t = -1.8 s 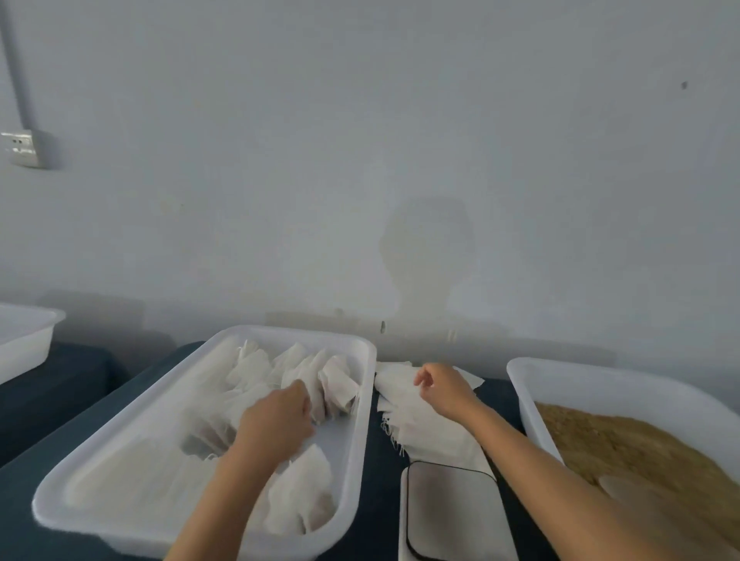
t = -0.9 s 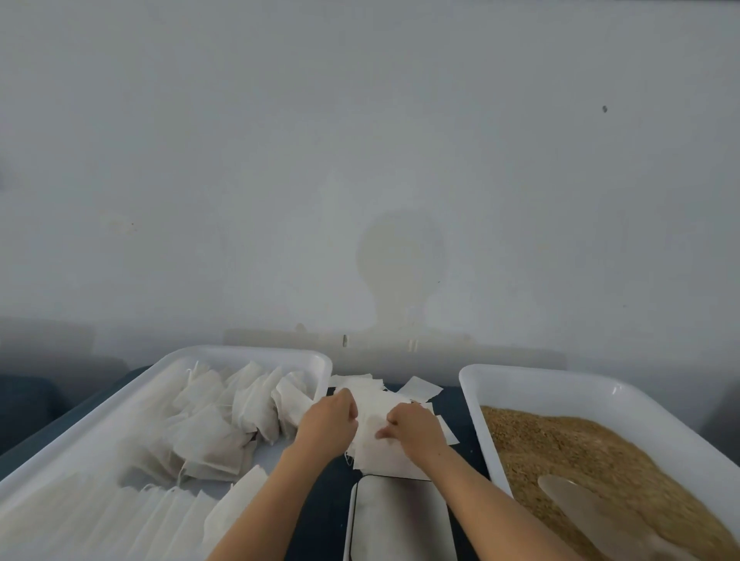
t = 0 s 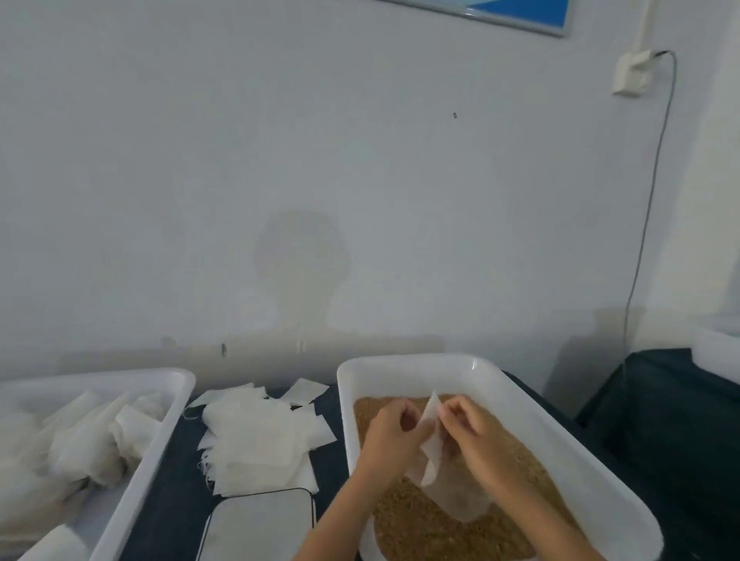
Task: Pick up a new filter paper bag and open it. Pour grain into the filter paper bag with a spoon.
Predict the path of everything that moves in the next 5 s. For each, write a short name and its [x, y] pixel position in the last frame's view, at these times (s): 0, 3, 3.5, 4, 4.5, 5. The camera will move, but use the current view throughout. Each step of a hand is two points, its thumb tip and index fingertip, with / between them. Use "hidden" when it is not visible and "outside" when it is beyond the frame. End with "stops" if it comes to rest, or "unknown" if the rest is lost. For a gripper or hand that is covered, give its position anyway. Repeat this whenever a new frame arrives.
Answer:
white filter paper bag: [430, 442] [409, 415] [392, 403] [419, 446] [420, 457] [426, 451]
clear plastic scoop: [465, 500] [497, 473] [482, 477] [494, 431] [482, 435] [470, 415]
left hand: [434, 419]/[422, 429] [443, 515]/[432, 472] [385, 412]/[399, 393] [413, 445]/[421, 436] [426, 452]/[421, 437] [421, 443]/[421, 431]
right hand: [434, 409]/[439, 426] [500, 455]/[509, 451] [513, 494]/[517, 482] [525, 437]/[531, 424] [510, 423]/[511, 405] [506, 375]/[487, 379]

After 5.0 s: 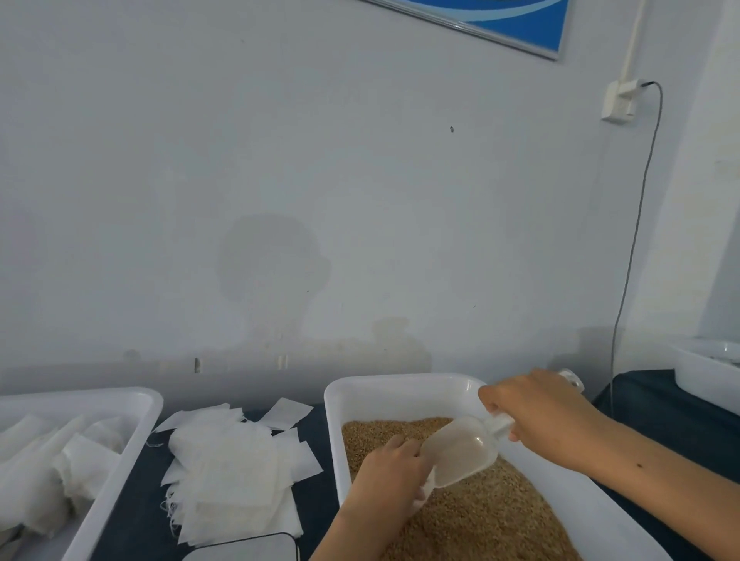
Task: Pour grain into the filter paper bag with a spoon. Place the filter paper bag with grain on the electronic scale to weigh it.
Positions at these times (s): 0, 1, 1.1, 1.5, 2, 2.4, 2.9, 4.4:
white filter paper bag: [425, 486] [388, 454] [387, 453] [403, 482] [404, 488] [400, 477] [391, 448] [239, 555]
clear plastic scoop: [472, 445] [461, 530] [464, 525] [493, 454] [470, 438] [478, 450] [463, 508] [429, 545]
left hand: [420, 477]/[419, 463] [381, 425]/[382, 435] [381, 425]/[384, 437] [407, 454]/[408, 459] [412, 460]/[409, 457] [397, 444]/[402, 446] [377, 412]/[377, 426] [237, 526]/[212, 545]
right hand: [516, 403]/[495, 408] [480, 529]/[485, 524] [494, 530]/[498, 520] [526, 469]/[529, 455] [504, 430]/[506, 414] [518, 461]/[523, 449] [489, 523]/[485, 479] [250, 531]/[261, 547]

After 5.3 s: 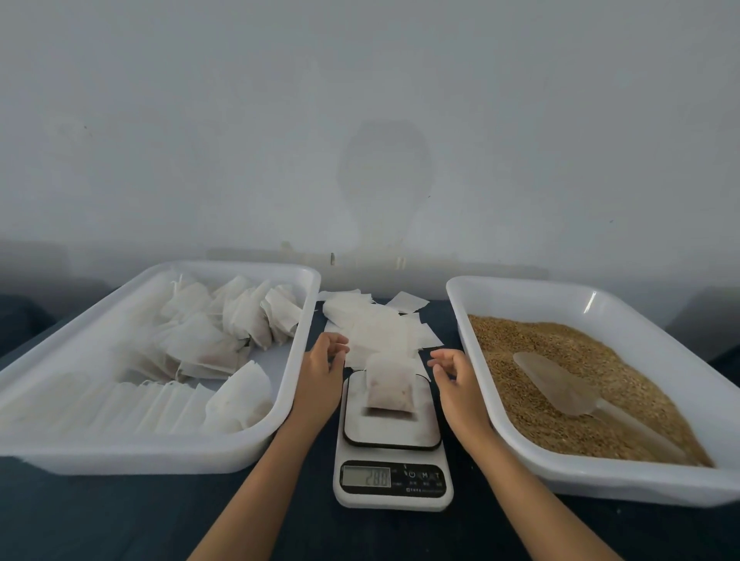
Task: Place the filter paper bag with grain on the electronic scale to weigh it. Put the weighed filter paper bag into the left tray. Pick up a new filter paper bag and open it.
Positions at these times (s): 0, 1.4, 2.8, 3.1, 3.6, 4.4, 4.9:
white filter paper bag: [390, 384] [130, 340] hidden hidden hidden hidden hidden
white filter paper bag: hidden hidden [378, 329] [397, 281] [570, 357] [588, 377] [586, 375]
left hand: [337, 353]/[346, 344] [111, 334]/[113, 323] [307, 302]/[310, 300] [356, 298]/[354, 288] [561, 312]/[550, 317] [582, 336]/[591, 365] [594, 351]/[594, 369]
right hand: [435, 365]/[430, 355] [149, 339]/[141, 334] [392, 327]/[390, 336] [406, 276]/[414, 282] [554, 339]/[549, 336] [579, 334]/[562, 350] [571, 341]/[567, 365]

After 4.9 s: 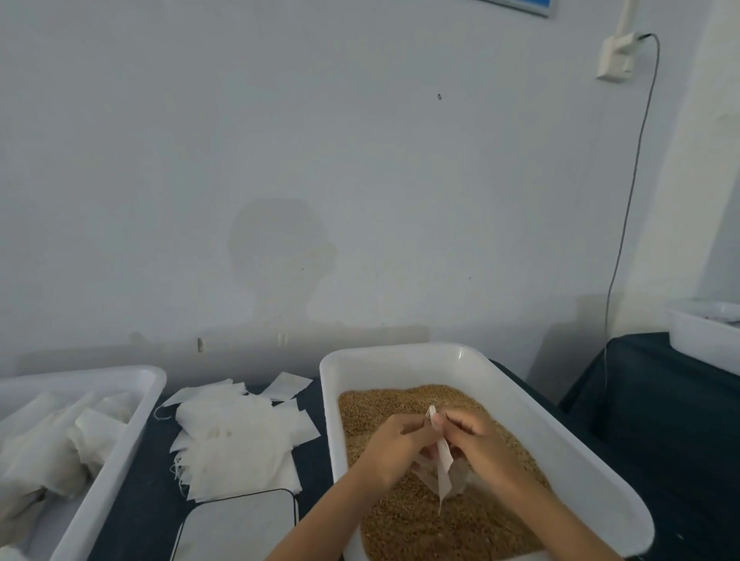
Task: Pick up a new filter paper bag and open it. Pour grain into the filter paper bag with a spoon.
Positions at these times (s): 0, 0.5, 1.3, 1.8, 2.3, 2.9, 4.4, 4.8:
white filter paper bag: [442, 457] [430, 446] [402, 413] [363, 398] [386, 407] [417, 443] [390, 442] [394, 436]
clear plastic scoop: [458, 479] [458, 479] [442, 470] [452, 443] [437, 491] [486, 436] [450, 494] [466, 470]
left hand: [446, 428]/[447, 449] [412, 427]/[411, 434] [401, 413]/[404, 410] [366, 422]/[373, 391] [385, 426]/[393, 409] [400, 445]/[408, 444] [380, 408]/[382, 412] [385, 416]/[388, 428]
right hand: [428, 417]/[428, 446] [439, 416]/[447, 442] [442, 484]/[462, 451] [480, 436]/[461, 417] [467, 468]/[447, 469] [518, 441]/[521, 437] [473, 482]/[460, 476] [498, 473]/[497, 464]

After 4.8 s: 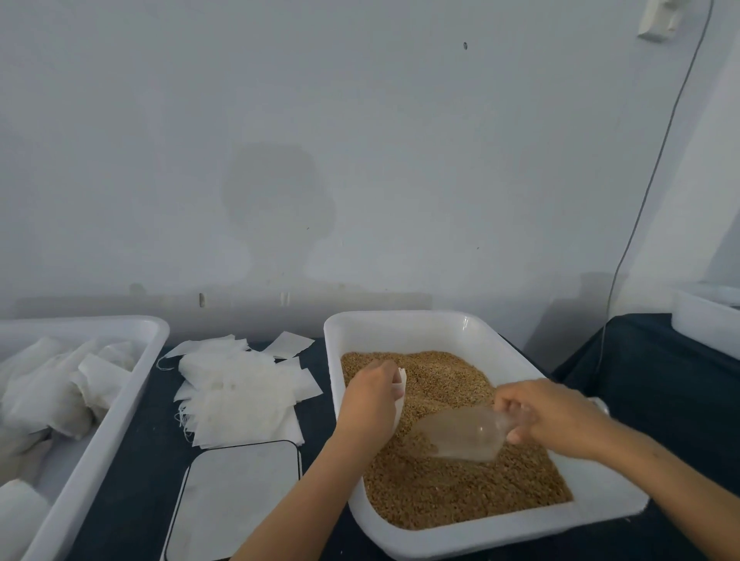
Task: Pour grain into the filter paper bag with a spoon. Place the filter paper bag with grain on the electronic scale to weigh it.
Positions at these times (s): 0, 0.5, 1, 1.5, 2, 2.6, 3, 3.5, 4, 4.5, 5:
white filter paper bag: [399, 397] [402, 407] [394, 408] [390, 371] [308, 370] [248, 461] [247, 467] [247, 467] [247, 467] [255, 458] [87, 392]
clear plastic scoop: [472, 431] [461, 361] [473, 383] [448, 431] stops
left hand: [391, 377]/[393, 389] [400, 387]/[403, 391] [389, 369]/[394, 367] [374, 344]/[373, 348] [291, 362]/[281, 350] [237, 443]/[210, 459] [167, 446]/[167, 443] [150, 457]/[163, 453] [207, 435]/[203, 413] [265, 444]/[246, 411] [97, 353]/[70, 364]
right hand: [500, 436]/[501, 427] [493, 353]/[481, 345] [495, 386]/[498, 382] [439, 420]/[437, 374] [321, 347]/[323, 366] [259, 445]/[270, 458] [301, 444]/[296, 426] [309, 450]/[297, 440] [287, 428]/[283, 424] [268, 429]/[268, 414] [107, 344]/[105, 332]

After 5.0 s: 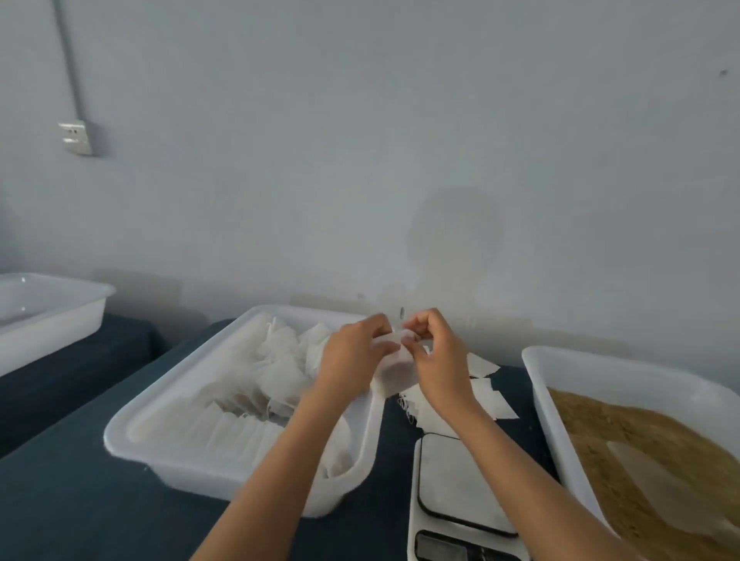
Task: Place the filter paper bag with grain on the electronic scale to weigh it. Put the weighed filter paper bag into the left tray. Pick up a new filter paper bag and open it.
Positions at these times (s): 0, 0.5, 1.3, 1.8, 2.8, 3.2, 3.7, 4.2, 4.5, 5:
white filter paper bag: [395, 364] [237, 391] hidden hidden hidden hidden hidden hidden hidden hidden
white filter paper bag: hidden hidden hidden [443, 399] [656, 454] [641, 464] [642, 454] [645, 464] [643, 464] [658, 469]
left hand: [396, 340]/[385, 344] [234, 375]/[232, 367] [273, 337]/[273, 334] [331, 350]/[334, 354] [635, 381]/[645, 412] [655, 434]/[665, 447] [660, 406]/[683, 437] [663, 436]/[666, 450] [632, 435]/[637, 427] [686, 458]/[659, 453]
right hand: [404, 336]/[405, 327] [263, 391]/[248, 388] [365, 334]/[349, 332] [426, 421]/[431, 388] [662, 397]/[672, 424] [663, 412]/[676, 433] [655, 422]/[635, 424] [661, 412]/[639, 441] [666, 452]/[678, 459] [675, 449]/[684, 462]

